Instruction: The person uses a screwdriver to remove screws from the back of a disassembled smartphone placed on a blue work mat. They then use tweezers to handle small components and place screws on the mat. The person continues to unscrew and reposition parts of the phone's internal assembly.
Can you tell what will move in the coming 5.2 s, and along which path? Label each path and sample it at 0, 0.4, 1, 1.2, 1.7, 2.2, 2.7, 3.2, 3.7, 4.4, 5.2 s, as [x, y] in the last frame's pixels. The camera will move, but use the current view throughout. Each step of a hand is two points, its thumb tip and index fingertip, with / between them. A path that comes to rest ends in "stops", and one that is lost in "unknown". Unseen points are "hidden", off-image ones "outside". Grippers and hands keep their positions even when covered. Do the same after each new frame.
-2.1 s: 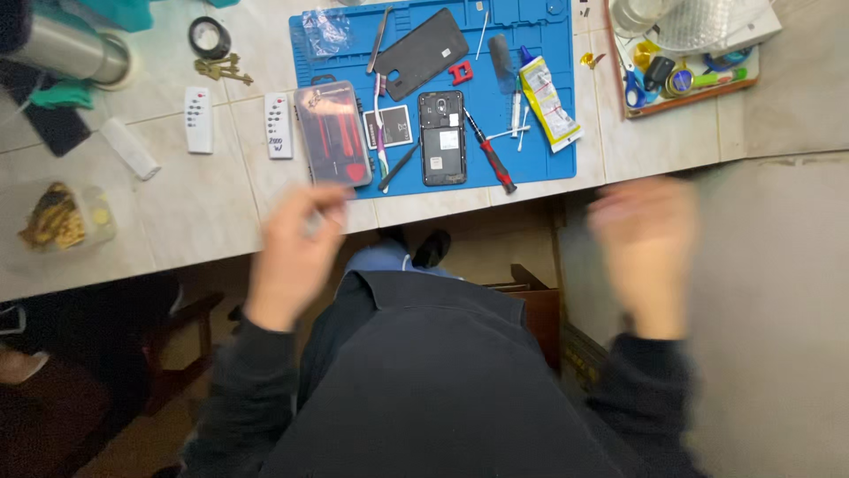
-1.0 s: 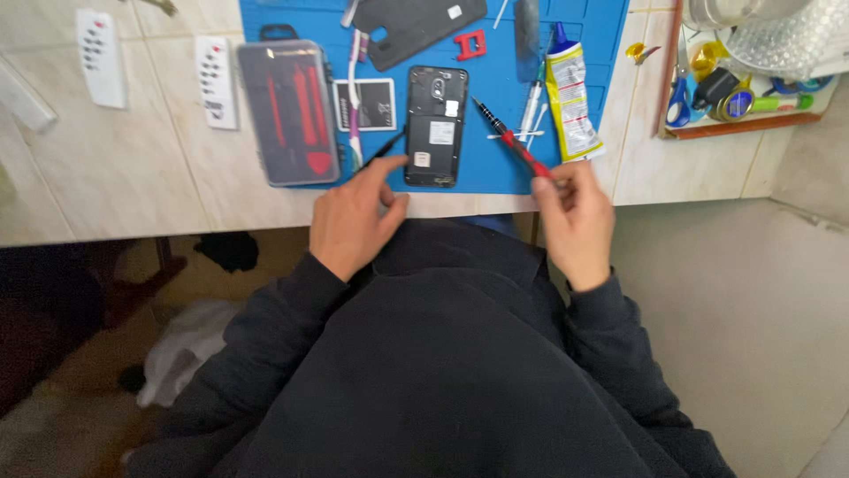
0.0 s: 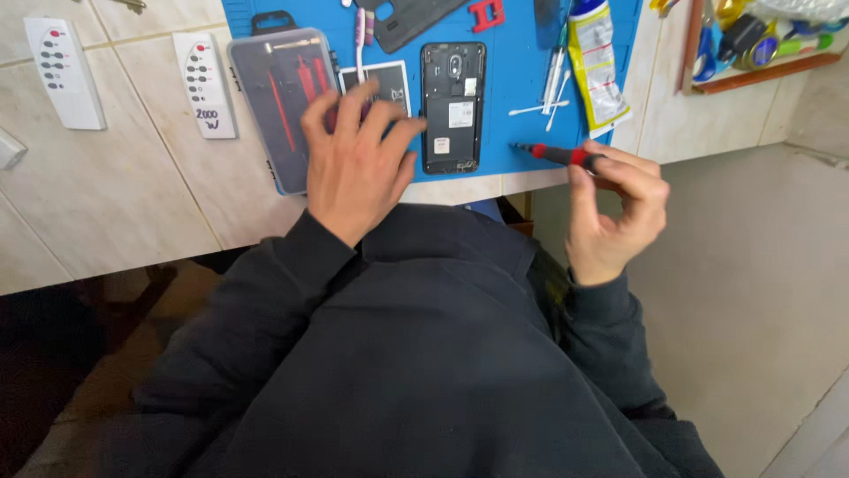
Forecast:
red and black screwdriver: [562, 155] [551, 148] [625, 87] [618, 73] [600, 77] [678, 131] [686, 160] [769, 233] [749, 227] [728, 215] [689, 177]
left hand: [406, 143]/[419, 123] [404, 136]/[420, 116] [411, 126]/[415, 121] [413, 123]/[417, 119] [411, 122]/[416, 120] [526, 126]/[514, 98] [529, 123]/[522, 129] [530, 147]/[543, 179] [534, 153]/[536, 177] [537, 139]/[518, 162] [480, 97]/[468, 115]
right hand: [577, 162]/[605, 167] [544, 160]/[589, 162] [636, 99]/[694, 129] [626, 89]/[676, 119] [607, 91]/[658, 115] [722, 145]/[790, 170] [719, 177]/[802, 195] [818, 268]/outside [778, 257]/outside [741, 238]/outside [695, 186]/[751, 178]

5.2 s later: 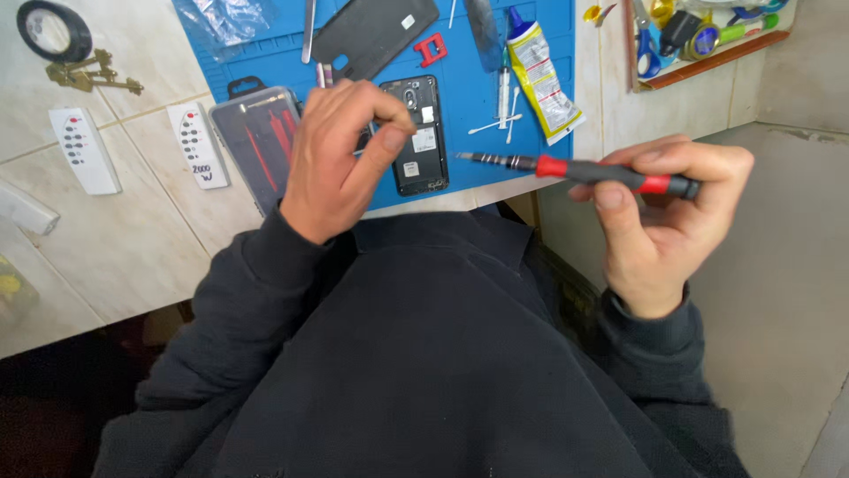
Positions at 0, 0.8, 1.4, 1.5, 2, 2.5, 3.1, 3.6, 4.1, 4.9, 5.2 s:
red and black screwdriver: [581, 171] [490, 204] [484, 204] [478, 200] [480, 198] [476, 202] [476, 204] stops
left hand: [399, 126]/[405, 141] [380, 167]/[387, 190] [382, 173]/[383, 193] [379, 168]/[383, 189] [374, 167]/[379, 193] [380, 170]/[382, 193] stops
right hand: [604, 178]/[655, 164] [504, 209]/[503, 210] [475, 210]/[510, 203] [470, 209]/[491, 193] [468, 202]/[501, 198] [462, 208]/[516, 218] [454, 214]/[504, 209] [457, 212]/[497, 190] [462, 221]/[480, 175] [453, 214]/[501, 216] [457, 213]/[497, 211]

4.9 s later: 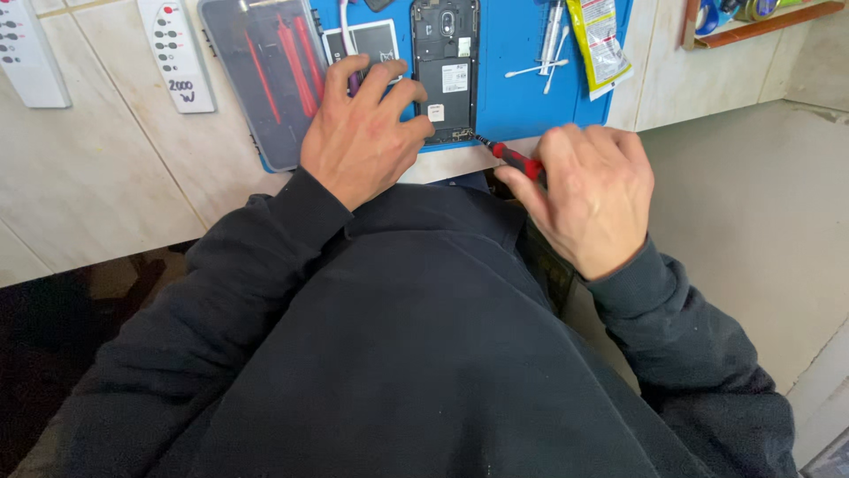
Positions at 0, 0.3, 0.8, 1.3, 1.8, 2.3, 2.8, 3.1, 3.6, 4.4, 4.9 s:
red and black screwdriver: [521, 162] [522, 161] [522, 160] [524, 159] [522, 161] [522, 162] [519, 167] [518, 164] [517, 162] [573, 125] [553, 116]
left hand: [411, 106]/[412, 136] [409, 103]/[414, 135] [411, 106]/[412, 137] [412, 108]/[413, 137] [414, 110]/[413, 136] [411, 108]/[413, 135] [414, 107]/[414, 135] [412, 107]/[412, 135] [413, 107]/[411, 135] outside [502, 108]/[467, 124]
right hand: [496, 166]/[553, 173] [504, 165]/[551, 166] [504, 174]/[530, 125] [492, 182]/[540, 140] [507, 178]/[527, 137] [510, 161]/[537, 161] [523, 172]/[526, 166] [505, 161]/[532, 158] [505, 159]/[541, 166] [571, 153]/[600, 163] [542, 138]/[568, 160]

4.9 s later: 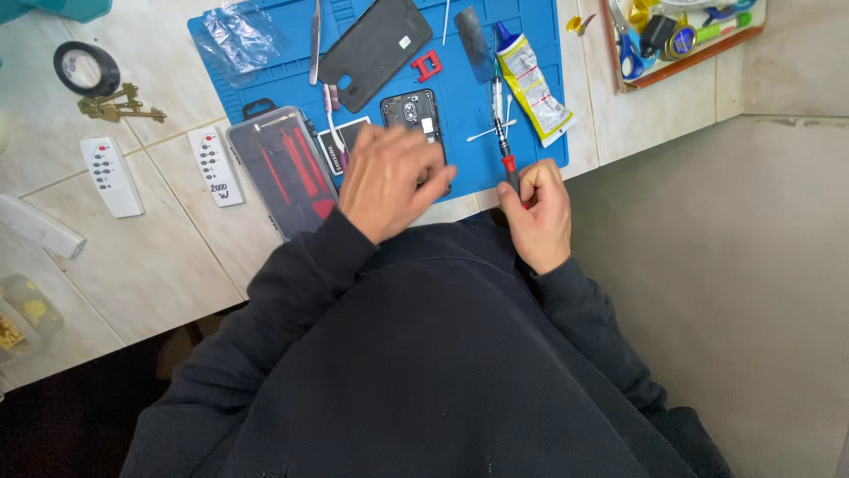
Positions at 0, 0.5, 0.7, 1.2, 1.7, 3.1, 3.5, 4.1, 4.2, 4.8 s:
red and black screwdriver: [509, 165] [482, 147] [477, 139] [465, 122] [452, 129] [452, 128] [466, 125] stops
black curved tweezers: [372, 170] [372, 170] [372, 170] [372, 170] [372, 170] [365, 147] [406, 60] [426, 52] [428, 51] [416, 63]
white cotton swab: [490, 131] [490, 131] [490, 131] [490, 131] [490, 131] [467, 140] hidden hidden hidden hidden
left hand: [452, 167]/[428, 183] [434, 210]/[437, 212] [430, 211]/[429, 210] [438, 209]/[411, 218] [410, 212]/[395, 216] [368, 161]/[375, 145] [404, 79]/[404, 67] [418, 67]/[423, 60] [419, 66]/[423, 60] [416, 75]/[424, 70]
right hand: [504, 184]/[530, 199] [473, 177]/[493, 182] [462, 178]/[482, 174] [461, 172]/[465, 152] [472, 161]/[484, 123] [455, 168]/[477, 168] [476, 160]/[491, 163] [476, 159]/[491, 164] [476, 159]/[490, 164] [466, 160]/[486, 159]

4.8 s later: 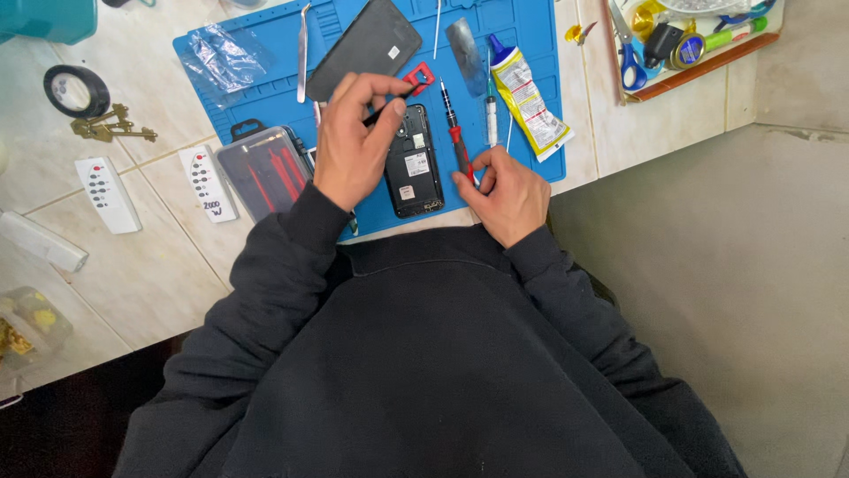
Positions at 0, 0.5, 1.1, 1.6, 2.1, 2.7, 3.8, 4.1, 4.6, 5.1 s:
red and black screwdriver: [458, 138] [469, 135] [486, 128] [487, 135] [487, 136] [487, 136] [486, 136] [487, 136] [511, 190] [504, 194]
black curved tweezers: [385, 108] [368, 102] [431, 212] [438, 221] [442, 221] [441, 221] [441, 219] [431, 220] [424, 217] [421, 215]
left hand: [398, 101]/[407, 93] [378, 102]/[383, 87] [426, 211]/[428, 207] [437, 222]/[429, 218] [442, 217]/[431, 218] [438, 220]/[429, 218] [438, 212]/[425, 219] [427, 217]/[415, 220] [420, 219]/[412, 217] [420, 218]/[413, 214]
right hand: [457, 175]/[477, 174] [479, 167]/[495, 167] [506, 152]/[522, 140] [507, 160]/[520, 150] [507, 160]/[520, 150] [507, 160]/[521, 148] [508, 162]/[522, 150] [507, 161]/[521, 151] [537, 181]/[539, 171] [523, 181]/[528, 174]

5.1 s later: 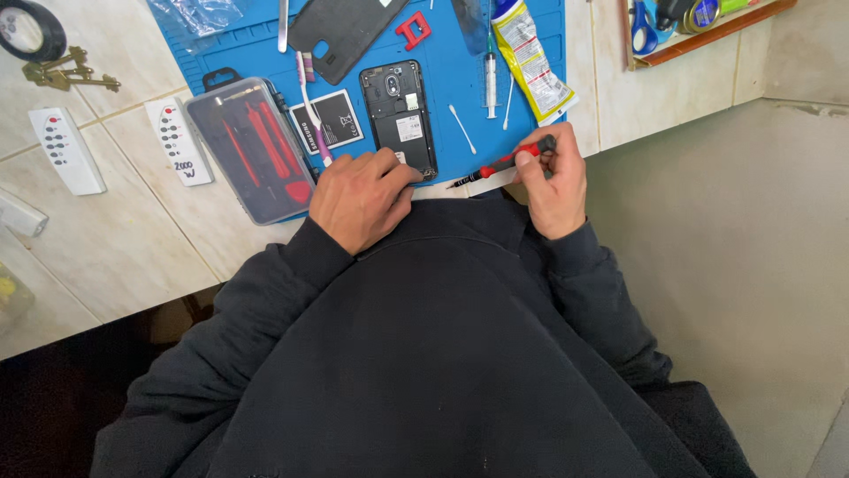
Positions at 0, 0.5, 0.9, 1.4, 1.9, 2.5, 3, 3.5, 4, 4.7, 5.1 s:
red and black screwdriver: [501, 163] [555, 136] [554, 130] [548, 129] [561, 125] [554, 142] [553, 138] stops
black curved tweezers: [413, 185] [401, 158] [448, 155] [451, 155] [448, 149] [440, 138] stops
left hand: [412, 187]/[405, 183] [414, 157]/[424, 145] [435, 146]/[448, 143] [440, 140]/[448, 142] [433, 139]/[441, 141] [424, 131]/[432, 130] stops
right hand: [522, 150]/[528, 143] [611, 116]/[593, 113] [612, 107]/[593, 111] [597, 106]/[582, 114] [614, 107]/[604, 110] [595, 145]/[617, 127] [596, 139]/[617, 121] stops

